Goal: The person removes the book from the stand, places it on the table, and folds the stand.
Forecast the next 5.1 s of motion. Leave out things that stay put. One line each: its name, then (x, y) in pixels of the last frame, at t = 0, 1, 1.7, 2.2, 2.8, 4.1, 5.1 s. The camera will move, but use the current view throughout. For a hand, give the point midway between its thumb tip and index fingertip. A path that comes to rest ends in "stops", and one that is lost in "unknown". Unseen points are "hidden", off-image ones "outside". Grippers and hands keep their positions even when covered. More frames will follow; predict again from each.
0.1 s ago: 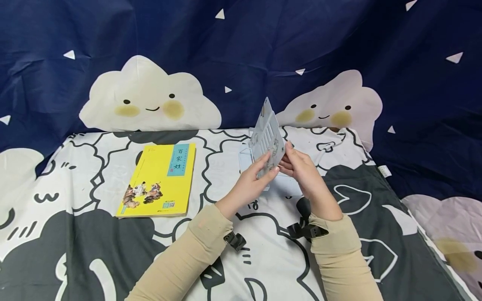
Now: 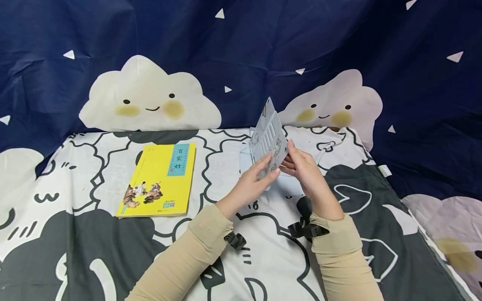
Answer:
light blue folding book stand: (267, 146) (278, 153) (281, 156) (283, 160) (283, 162) (281, 166) (281, 166)
right hand: (289, 143) (314, 147) (321, 153) (323, 161) (323, 167) (319, 173) (319, 173)

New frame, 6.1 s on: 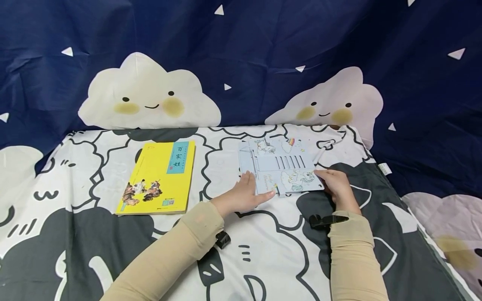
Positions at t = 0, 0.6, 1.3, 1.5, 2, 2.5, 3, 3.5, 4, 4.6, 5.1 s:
right hand: (320, 171) (320, 172) (320, 172) (319, 172) (320, 172) (319, 172) (319, 172) (320, 172) (323, 169) (324, 160) (306, 146)

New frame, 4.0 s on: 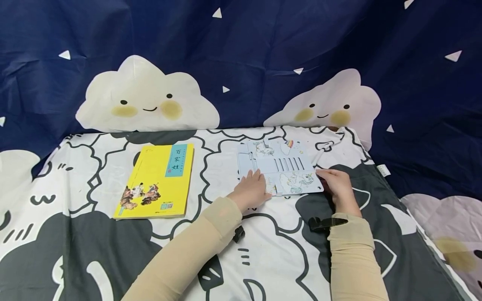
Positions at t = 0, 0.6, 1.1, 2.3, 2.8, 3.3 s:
left hand: (272, 184) (262, 185) (262, 185) unknown
right hand: (322, 171) (323, 161) (305, 147) (273, 134) stops

